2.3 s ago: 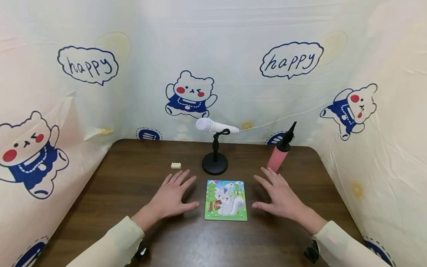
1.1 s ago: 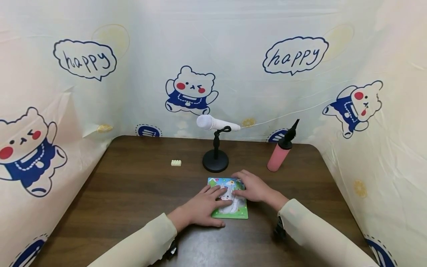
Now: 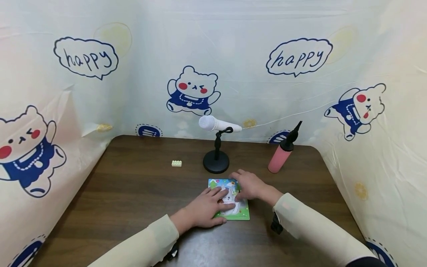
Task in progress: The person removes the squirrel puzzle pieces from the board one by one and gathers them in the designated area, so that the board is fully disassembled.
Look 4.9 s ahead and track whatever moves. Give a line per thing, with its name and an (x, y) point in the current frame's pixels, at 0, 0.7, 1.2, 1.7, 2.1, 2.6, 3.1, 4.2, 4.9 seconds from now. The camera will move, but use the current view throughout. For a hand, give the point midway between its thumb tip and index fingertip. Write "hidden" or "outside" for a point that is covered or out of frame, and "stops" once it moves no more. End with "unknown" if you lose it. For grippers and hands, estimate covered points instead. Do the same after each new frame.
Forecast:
green and blue corner puzzle piece with orange spot: (237, 185) (237, 185) (237, 185) (237, 185) (237, 185) (239, 186) (241, 186) (277, 189) (294, 189)
right hand: (224, 189) (225, 188) (225, 188) (227, 191) (227, 190) (229, 186) (232, 184) (272, 183) (287, 184)

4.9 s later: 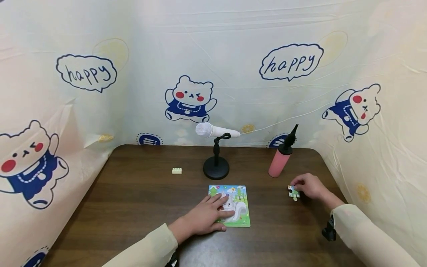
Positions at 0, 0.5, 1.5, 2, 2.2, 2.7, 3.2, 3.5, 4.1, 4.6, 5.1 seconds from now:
blue sky edge puzzle piece: (228, 191) (228, 191) (228, 191) (228, 191) (228, 191) (227, 190) (227, 190) (227, 190) (230, 190) (256, 189) (273, 191)
left hand: (225, 222) (225, 222) (217, 217) stops
right hand: (288, 188) (288, 188) (248, 184) (227, 190) (226, 192) (224, 193) (223, 192) (223, 191) (228, 186) (254, 185) (270, 189)

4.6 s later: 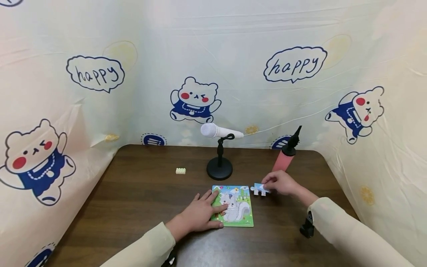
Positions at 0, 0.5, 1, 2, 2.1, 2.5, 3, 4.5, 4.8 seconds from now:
blue sky edge puzzle piece: (260, 189) (276, 192) stops
right hand: (257, 186) (273, 189) (276, 191) (257, 186) (249, 186) (224, 189) (215, 193) stops

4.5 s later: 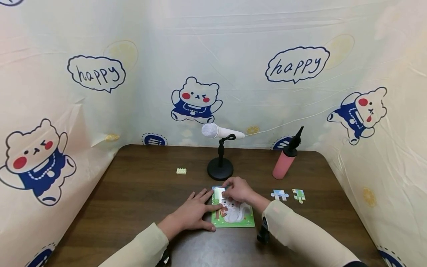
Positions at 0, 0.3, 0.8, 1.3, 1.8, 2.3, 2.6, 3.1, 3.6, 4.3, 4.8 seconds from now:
corner puzzle piece with green tree: (218, 193) (217, 193) (218, 193) (229, 189) (253, 189) (261, 193) (260, 193) (260, 194) hidden hidden hidden
right hand: (216, 192) (216, 192) (217, 192) (226, 186) (250, 186) (258, 191) (258, 192) (255, 193) (239, 202) (233, 205) (233, 206)

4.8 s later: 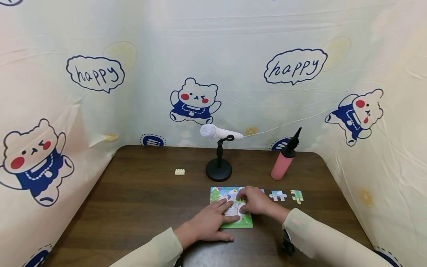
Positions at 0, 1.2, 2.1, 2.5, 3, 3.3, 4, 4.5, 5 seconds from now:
squirrel tail edge puzzle piece: (241, 205) (242, 206) (245, 205) (270, 202) (297, 212) (301, 214) stops
right hand: (232, 207) (234, 201) (241, 198) (266, 198) (293, 207) (296, 209) (295, 209) (291, 205) (248, 196)

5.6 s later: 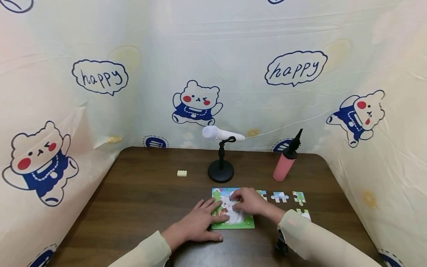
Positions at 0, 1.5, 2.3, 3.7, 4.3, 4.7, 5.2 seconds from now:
white squirrel face puzzle piece: (231, 206) (230, 207) (238, 204) (284, 217) stops
right hand: (226, 204) (225, 201) (234, 197) (277, 209) (277, 209) (277, 209) (261, 204)

